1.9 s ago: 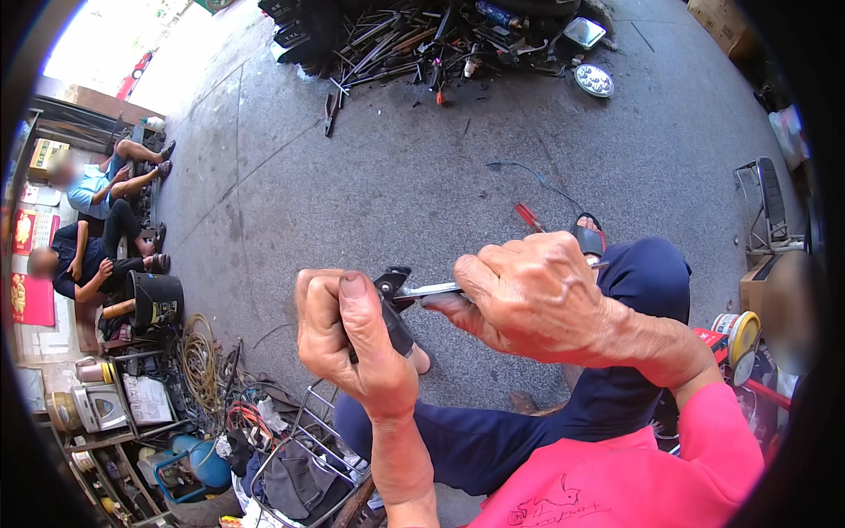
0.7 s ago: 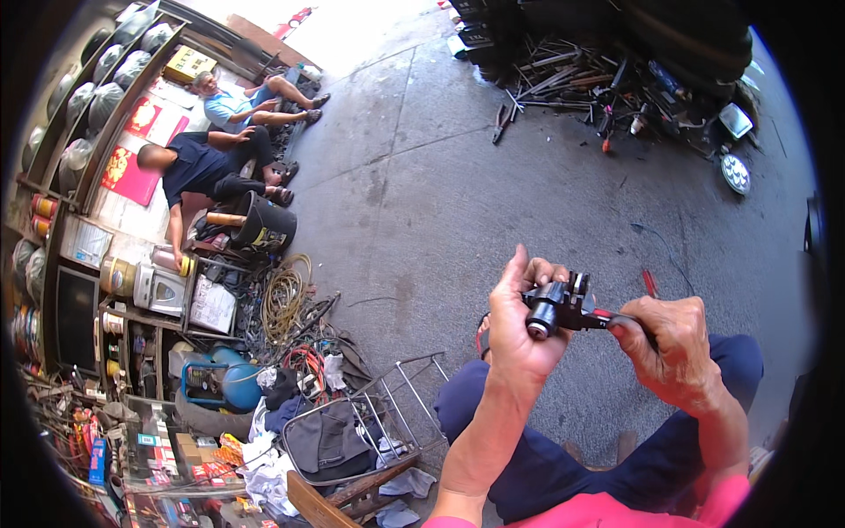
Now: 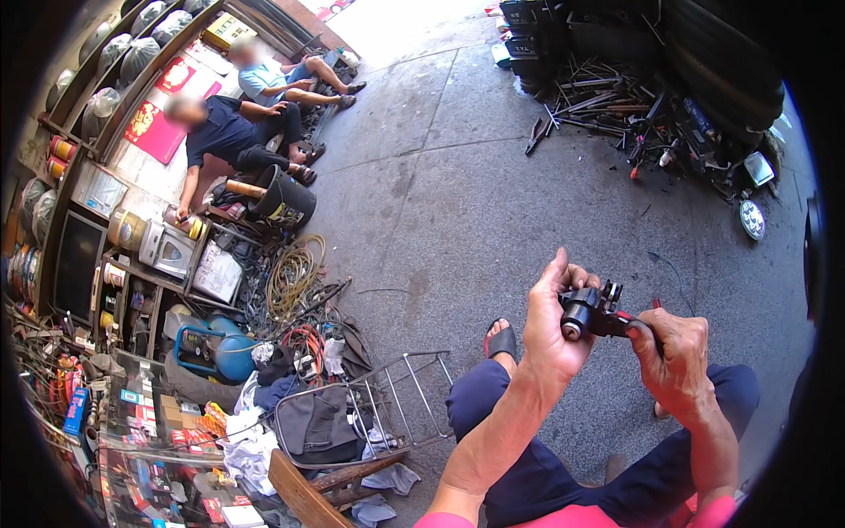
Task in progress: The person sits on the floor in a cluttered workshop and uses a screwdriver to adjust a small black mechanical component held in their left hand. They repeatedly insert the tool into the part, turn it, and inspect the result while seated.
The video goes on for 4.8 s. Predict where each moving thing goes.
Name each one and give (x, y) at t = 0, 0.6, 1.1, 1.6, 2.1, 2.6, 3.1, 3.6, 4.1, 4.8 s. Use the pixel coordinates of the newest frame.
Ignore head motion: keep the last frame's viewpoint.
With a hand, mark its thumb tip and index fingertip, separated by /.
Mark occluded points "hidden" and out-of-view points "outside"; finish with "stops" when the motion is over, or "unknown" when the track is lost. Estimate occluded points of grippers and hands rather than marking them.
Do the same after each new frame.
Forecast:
black key lock assembly: (590, 312) (587, 311) (587, 311) (589, 312) (589, 295) (577, 279) (581, 294) (583, 297) (562, 283) (568, 288)
flat slotted metal bar: (636, 326) (636, 333) (633, 335) (634, 336) (639, 317) (659, 287) (644, 331) (648, 308) (638, 312) (627, 319)
left hand: (557, 248)/(573, 282) (558, 247)/(571, 280) (560, 247)/(571, 278) (561, 248)/(571, 279) (551, 245)/(591, 264) (536, 237)/(581, 261) (530, 239)/(584, 263) (534, 235)/(592, 267) (516, 242)/(577, 257) (527, 238)/(561, 247)
right hand: (629, 330)/(644, 333) (620, 340)/(638, 338) (620, 342)/(635, 339) (618, 343)/(634, 342) (621, 325)/(636, 330) (650, 301)/(652, 287) (636, 333)/(645, 304) (636, 318)/(638, 308) (628, 324)/(633, 320) (618, 334)/(630, 336)

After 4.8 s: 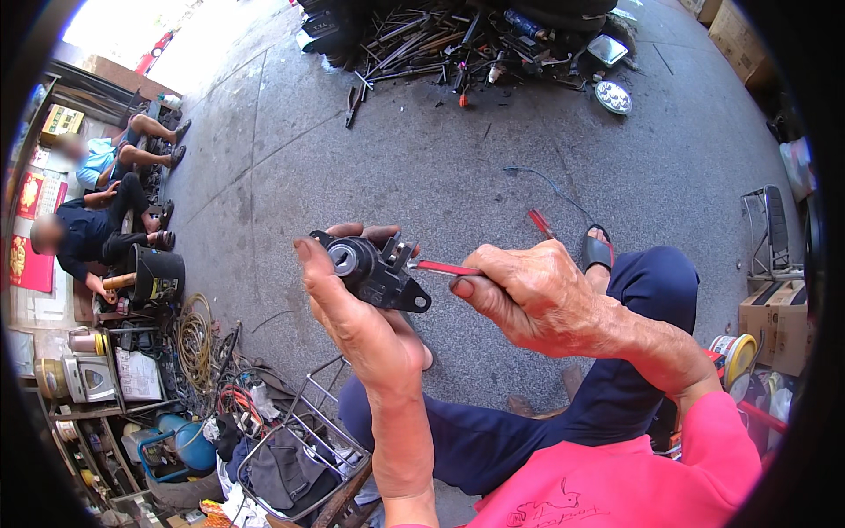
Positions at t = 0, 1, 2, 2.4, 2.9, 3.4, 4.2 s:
black key lock assembly: (372, 273) (455, 272) (483, 265) (434, 271) (388, 284) (375, 276) (379, 289)
flat slotted metal bar: (469, 272) (491, 316) (510, 301) (509, 290) (478, 287) (472, 283) (458, 291)
left hand: (291, 248)/(352, 230) (386, 228)/(445, 257) (426, 221)/(463, 259) (387, 216)/(428, 244) (323, 229)/(407, 242) (295, 239)/(383, 229) (281, 272)/(359, 243)
right hand: (461, 295)/(482, 287) (488, 312)/(487, 281) (498, 309)/(507, 286) (483, 296)/(504, 265) (476, 304)/(512, 290) (471, 289)/(495, 310) (461, 293)/(472, 335)

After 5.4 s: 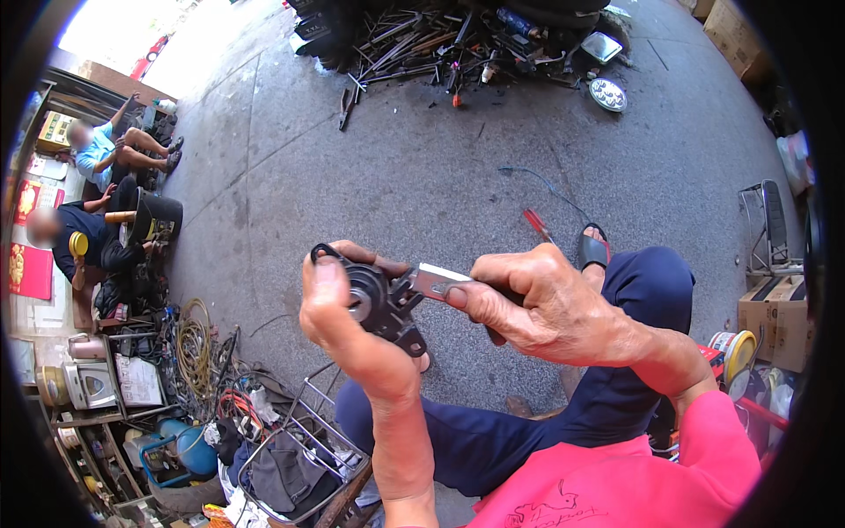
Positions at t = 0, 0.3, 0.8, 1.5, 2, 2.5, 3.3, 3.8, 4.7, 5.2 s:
black key lock assembly: (375, 300) (389, 302) (408, 308) (425, 276) (427, 282) (413, 298) (347, 267) (359, 245) (375, 247) (401, 250)
flat slotted metal bar: (462, 286) (480, 291) (476, 301) (485, 293) (483, 287) (492, 252) (488, 262) (486, 265) (487, 257) (479, 277)
left hand: (307, 267)/(354, 253) (334, 252)/(375, 260) (364, 239)/(400, 271) (422, 230)/(427, 281) (403, 235)/(427, 268) (368, 235)/(395, 255) (295, 258)/(350, 232) (292, 244)/(343, 224) (311, 242)/(351, 236) (347, 236)/(372, 233)
right hand: (457, 292)/(479, 309) (467, 306)/(498, 298) (465, 321)/(500, 311) (481, 311)/(523, 303) (475, 306)/(514, 305) (479, 265)/(514, 266) (476, 275)/(511, 271) (474, 279)/(507, 272) (465, 267)/(504, 272) (461, 296)/(487, 284)

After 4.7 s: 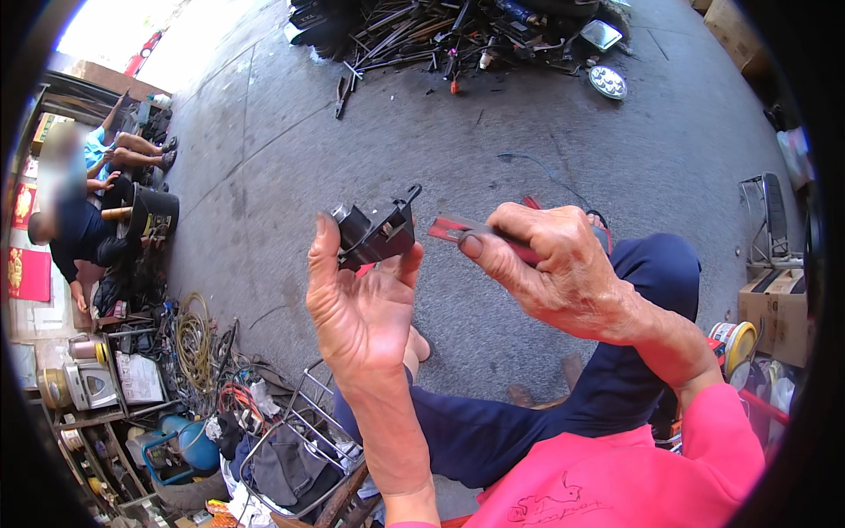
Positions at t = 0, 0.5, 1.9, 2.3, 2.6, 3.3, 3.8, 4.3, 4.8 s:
black key lock assembly: (375, 232) (402, 235) (439, 269) (435, 277) (417, 277) (411, 269) (505, 317) (541, 321) (471, 273)
flat slotted metal bar: (491, 242) (483, 262) (518, 353) (528, 369) (534, 347) (562, 225) (554, 186) (522, 249) (395, 225)
left hand: (308, 227)/(350, 221) (345, 220)/(371, 217) (387, 218)/(419, 250) (379, 219)/(416, 250) (349, 237)/(390, 252) (344, 227)/(396, 245) (476, 248)/(492, 236) (527, 250)/(551, 263) (434, 222)/(459, 226)
right hand: (468, 251)/(508, 257) (465, 282)/(491, 270) (487, 319)/(470, 271) (487, 330)/(477, 279) (498, 311)/(485, 251) (525, 218)/(496, 217) (570, 114)/(502, 161) (505, 163)/(467, 211) (470, 205)/(457, 194)

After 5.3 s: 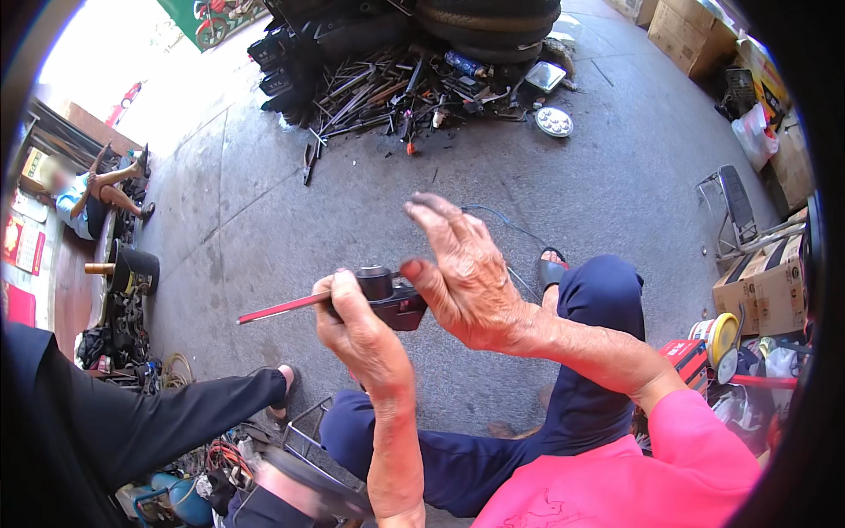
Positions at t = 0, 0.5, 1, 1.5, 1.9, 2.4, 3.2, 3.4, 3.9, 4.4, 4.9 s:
black key lock assembly: (391, 298) (411, 277) (409, 283) (524, 355) (510, 347) (495, 340) (513, 340) hidden hidden hidden hidden
flat slotted metal bar: (306, 302) (348, 288) (368, 278) (522, 305) (533, 303) (474, 294) (498, 305) (526, 318) (521, 320) (542, 316) (512, 299)
left hand: (343, 273)/(364, 282) (387, 264)/(399, 273) (408, 263)/(416, 273) (534, 325)/(520, 316) (532, 326)/(516, 315) (487, 304)/(463, 298) (509, 311)/(488, 307) (527, 315)/(503, 297) (525, 328)/(507, 321) (531, 324)/(508, 311) (507, 305)/(488, 291)
right hand: (404, 263)/(419, 201) (401, 283)/(416, 205) (403, 298)/(405, 216) (489, 171)/(416, 182) (513, 170)/(411, 205) (486, 199)/(391, 236) (502, 195)/(391, 258) (478, 181)/(404, 239) (465, 210)/(390, 259) (461, 191)/(416, 243) (447, 206)/(423, 247)

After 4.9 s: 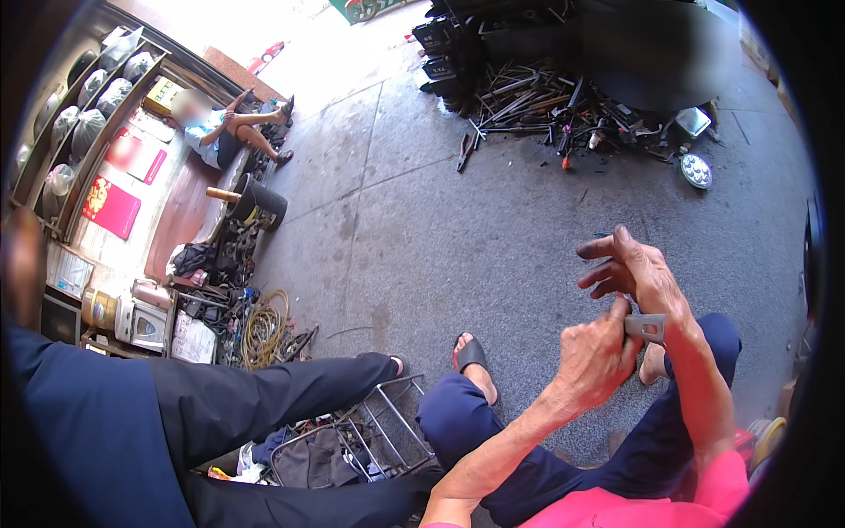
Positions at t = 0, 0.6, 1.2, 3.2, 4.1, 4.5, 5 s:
black key lock assembly: hidden (630, 358) hidden (635, 392) (612, 419) (595, 428) (615, 422)
flat slotted metal bar: (639, 326) (626, 316) (648, 337) (639, 334) (618, 327) (605, 324) hidden
left hand: (633, 330)/(622, 313) (632, 321)/(622, 315) (643, 351)/(632, 341) (640, 354)/(633, 345) (626, 376)/(637, 388) (626, 387)/(627, 395) (638, 380)/(644, 356)
right hand: (621, 225)/(585, 256) (642, 209)/(582, 239) (646, 203)/(571, 231) (634, 201)/(592, 217) (566, 342)/(577, 235) (599, 303)/(611, 211) (548, 347)/(554, 261)

